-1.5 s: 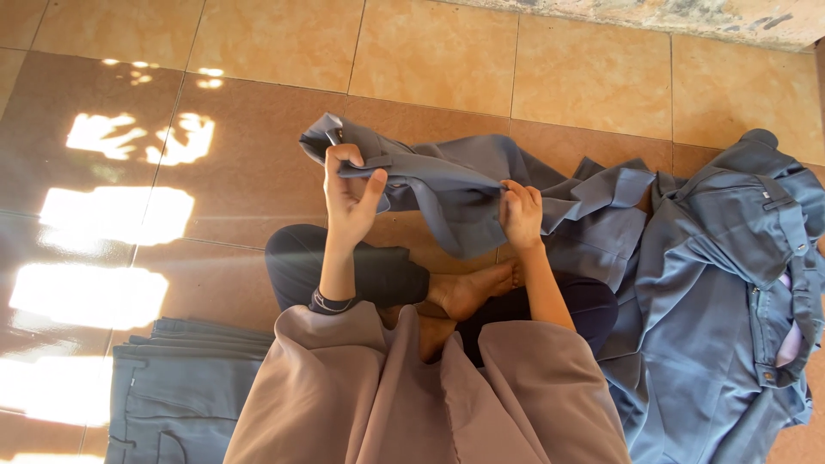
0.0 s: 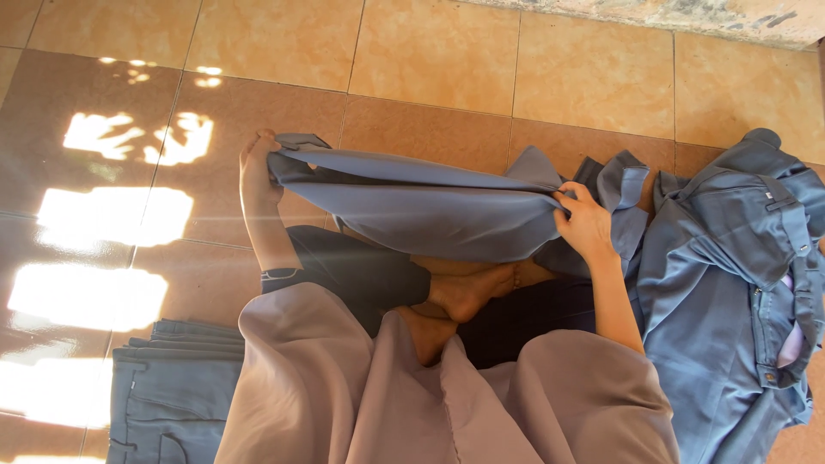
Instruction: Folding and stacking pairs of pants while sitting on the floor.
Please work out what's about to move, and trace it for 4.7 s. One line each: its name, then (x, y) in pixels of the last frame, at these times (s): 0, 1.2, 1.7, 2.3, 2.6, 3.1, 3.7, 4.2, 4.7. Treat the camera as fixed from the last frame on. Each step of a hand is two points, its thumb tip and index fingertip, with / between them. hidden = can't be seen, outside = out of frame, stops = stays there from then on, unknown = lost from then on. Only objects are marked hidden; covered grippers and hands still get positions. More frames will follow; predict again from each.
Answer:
grey-blue pants: (451, 206) (475, 205) (474, 208) (471, 198) (468, 198) (467, 196) (465, 193) stops
left hand: (279, 143)/(271, 144) (459, 220)/(464, 202) (425, 196)/(425, 189) (394, 186)/(391, 185) (387, 191)/(385, 192) (381, 198)/(379, 198) (380, 199)/(380, 195) (372, 197)/(369, 197) (382, 182)/(381, 174)
right hand: (560, 210)/(554, 197) (542, 215)/(541, 208) (539, 215)/(536, 207) (487, 241)/(486, 240) (475, 232)/(477, 226) (455, 228)/(455, 220) (455, 232)/(455, 215) (468, 217)/(473, 213) (535, 202)/(537, 196)

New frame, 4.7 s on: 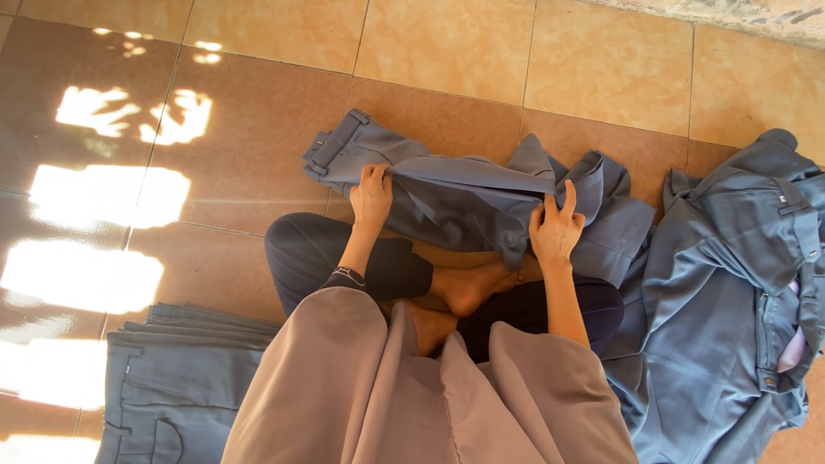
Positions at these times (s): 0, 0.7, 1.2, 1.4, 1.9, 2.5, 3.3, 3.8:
grey-blue pants: (467, 196) (457, 180) (430, 176) (429, 177) (431, 169) (429, 174) (424, 186) (417, 190)
left hand: (387, 178)/(387, 170) (378, 142)/(365, 130) (403, 172)/(384, 160) (387, 157)/(368, 146) (402, 145)/(393, 130) (363, 131)/(351, 119) (333, 119)/(323, 114) (333, 118)/(324, 113)
right hand: (545, 204)/(547, 198) (516, 202)/(527, 198) (507, 202)/(536, 190) (582, 178)/(594, 166) (573, 191)/(583, 189) (636, 164)/(633, 142) (477, 241)/(482, 234) (424, 237)/(435, 221)

